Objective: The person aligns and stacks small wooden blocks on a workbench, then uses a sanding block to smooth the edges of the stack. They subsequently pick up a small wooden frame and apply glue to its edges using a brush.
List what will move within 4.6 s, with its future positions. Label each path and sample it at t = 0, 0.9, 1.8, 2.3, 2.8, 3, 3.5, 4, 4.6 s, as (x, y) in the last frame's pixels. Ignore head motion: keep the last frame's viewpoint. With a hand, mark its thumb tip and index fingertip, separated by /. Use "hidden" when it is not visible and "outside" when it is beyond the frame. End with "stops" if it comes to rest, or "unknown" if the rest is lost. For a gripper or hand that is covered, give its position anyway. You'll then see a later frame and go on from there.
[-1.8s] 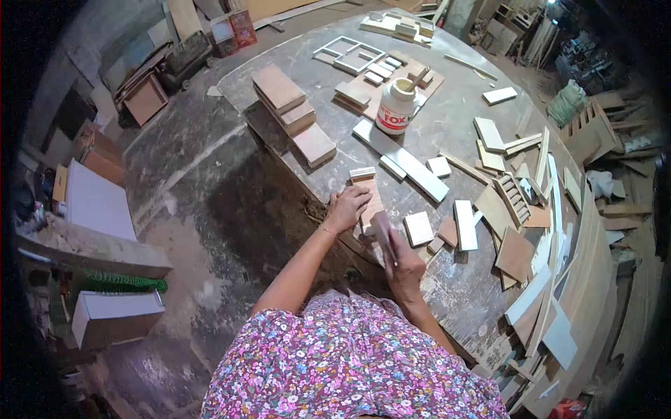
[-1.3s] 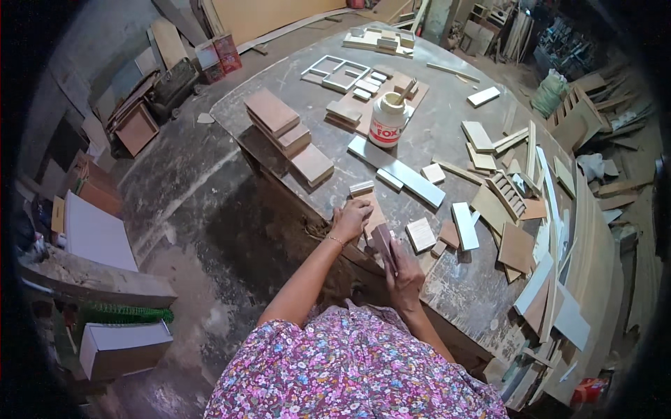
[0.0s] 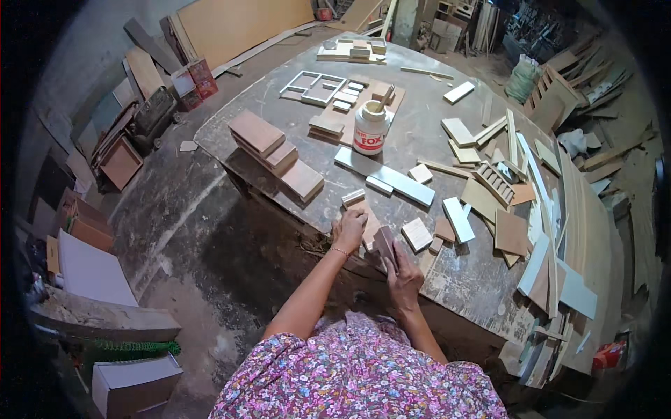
sanding block: (385, 245) (390, 240) (392, 229) (398, 227) (402, 218) (402, 217) (408, 216) stops
left hand: (362, 225)/(366, 216) (362, 225)/(364, 217) (370, 258)/(364, 239) (373, 252)/(368, 238) (373, 253)/(366, 235) (374, 252)/(372, 236) (370, 253)/(370, 239) (369, 252)/(370, 240) (370, 250)/(362, 236)
right hand: (388, 259)/(397, 239) (398, 256)/(404, 234) (401, 242)/(401, 220) (406, 237)/(409, 215) (410, 218)/(414, 201) (410, 217)/(415, 200) (388, 241)/(377, 232) (384, 240)/(378, 233) (386, 239)/(379, 226)

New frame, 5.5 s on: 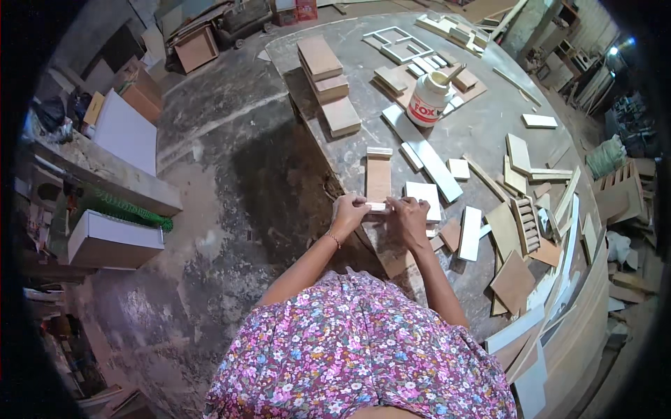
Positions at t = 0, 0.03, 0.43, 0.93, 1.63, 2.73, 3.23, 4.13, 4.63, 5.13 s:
small plywood panel with strips on both ends: (379, 180) (379, 180) (378, 180) (379, 180) (376, 183) (380, 183) (383, 184) (387, 189) stops
left hand: (371, 206)/(365, 202) (372, 205)/(364, 202) (376, 209)/(363, 200) (367, 192)/(360, 192) (370, 151)/(363, 156) (376, 154)/(375, 154) (383, 181)/(376, 159) (386, 189)/(383, 169) stops
right hand: (389, 211)/(390, 199) (389, 209)/(391, 198) (391, 205)/(393, 196) (387, 188)/(399, 177) (388, 151)/(397, 153) (388, 151)/(396, 145) (396, 180)/(401, 146) (393, 194)/(396, 164) (394, 193)/(396, 169) (395, 192)/(396, 170)

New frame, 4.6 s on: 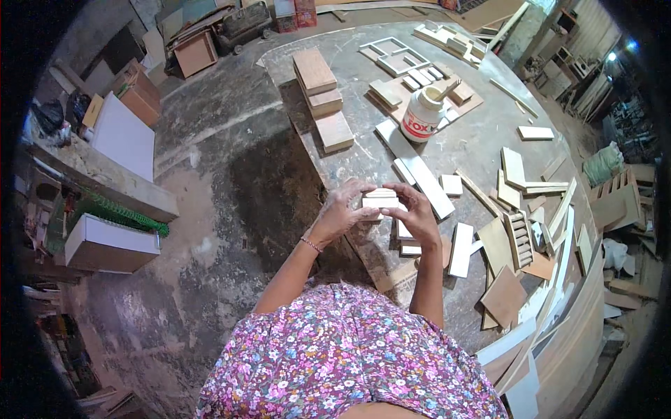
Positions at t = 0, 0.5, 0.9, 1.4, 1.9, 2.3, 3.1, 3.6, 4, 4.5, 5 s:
left hand: (377, 211)/(374, 188) (377, 211)/(375, 190) (374, 212)/(371, 181) (384, 218)/(370, 173) (390, 222)/(386, 187) (391, 223)/(384, 186) (382, 208)/(361, 166) (361, 189)/(344, 162) (367, 193)/(337, 162) (366, 195)/(333, 168) (380, 229)/(337, 150)
right hand: (383, 212)/(386, 188) (385, 212)/(386, 189) (384, 210)/(387, 184) (394, 207)/(402, 169) (409, 209)/(409, 169) (414, 207)/(412, 169) (394, 209)/(406, 167) (384, 215)/(380, 204) (386, 205)/(389, 197) (361, 217)/(375, 182) (364, 233)/(374, 184)

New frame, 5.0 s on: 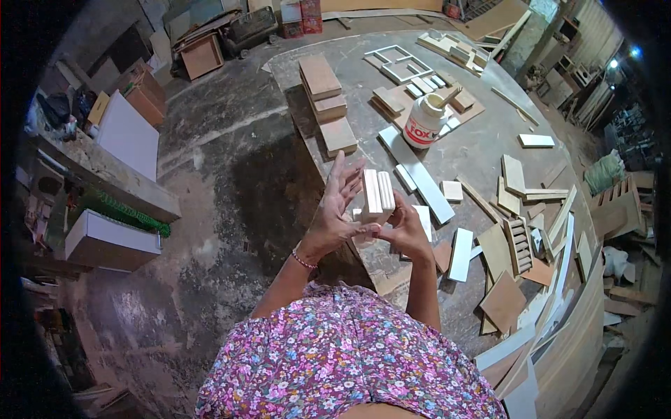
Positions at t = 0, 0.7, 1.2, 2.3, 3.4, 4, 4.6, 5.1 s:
small plywood panel with strips on both ends: (375, 205) (375, 207) (375, 206) (373, 206) (386, 200) (369, 191) (349, 187) (349, 190)
right hand: (366, 235)/(376, 187) (375, 235)/(388, 177) (377, 232)/(388, 178) (376, 230)/(385, 178) (400, 192)/(414, 158) (399, 173)/(386, 169) (373, 212)/(370, 191) (362, 223)/(358, 202)

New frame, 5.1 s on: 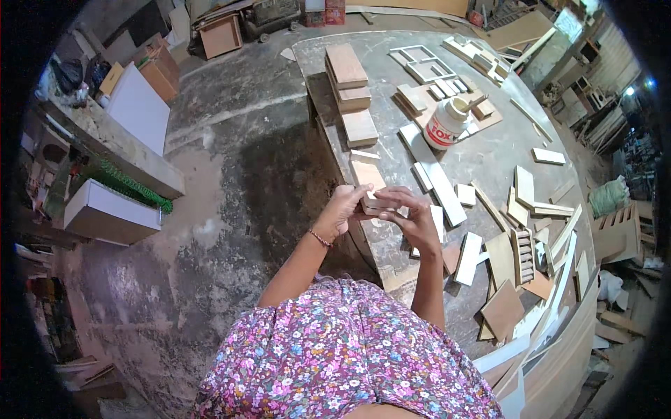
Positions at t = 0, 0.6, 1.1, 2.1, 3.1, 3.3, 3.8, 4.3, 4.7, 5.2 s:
small plywood panel with strips on both ends: (370, 181) (373, 186) (372, 185) (379, 175) (387, 203) (387, 203) (389, 198) stops
left hand: (370, 184)/(375, 192) (365, 184)/(376, 191) (362, 184)/(374, 190) (367, 177)/(378, 182) (364, 187)/(364, 192) (382, 199)/(373, 178) (384, 195)/(378, 180) stops
right hand: (381, 216)/(379, 194) (378, 218)/(378, 189) (377, 217)/(376, 189) (385, 227)/(403, 173) (391, 215)/(399, 192) (391, 214)/(400, 190) (408, 192)/(408, 179) (402, 194)/(404, 182) stops

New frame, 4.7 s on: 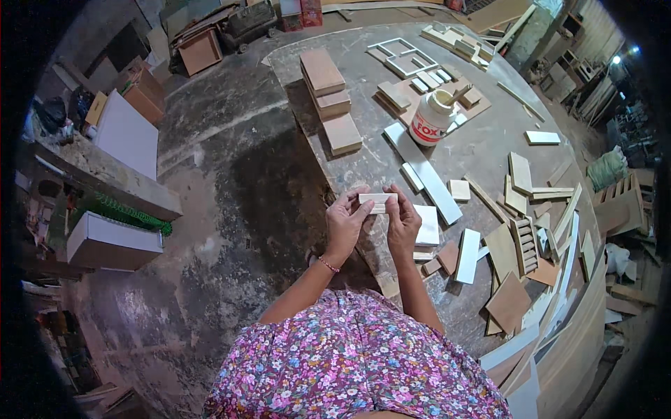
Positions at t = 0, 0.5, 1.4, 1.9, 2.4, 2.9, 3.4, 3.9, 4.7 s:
small plywood panel with strips on both ends: (377, 205) (378, 205) (378, 204) (378, 204) (376, 205) (379, 199) (343, 112) (324, 77) (320, 59)
right hand: (392, 199)/(393, 187) (391, 199)/(392, 186) (391, 198)/(393, 186) (390, 198)/(393, 186) (379, 220)/(418, 192) (363, 206)/(383, 197) (333, 136)/(365, 114) (319, 88)/(344, 74) (318, 69)/(341, 52)

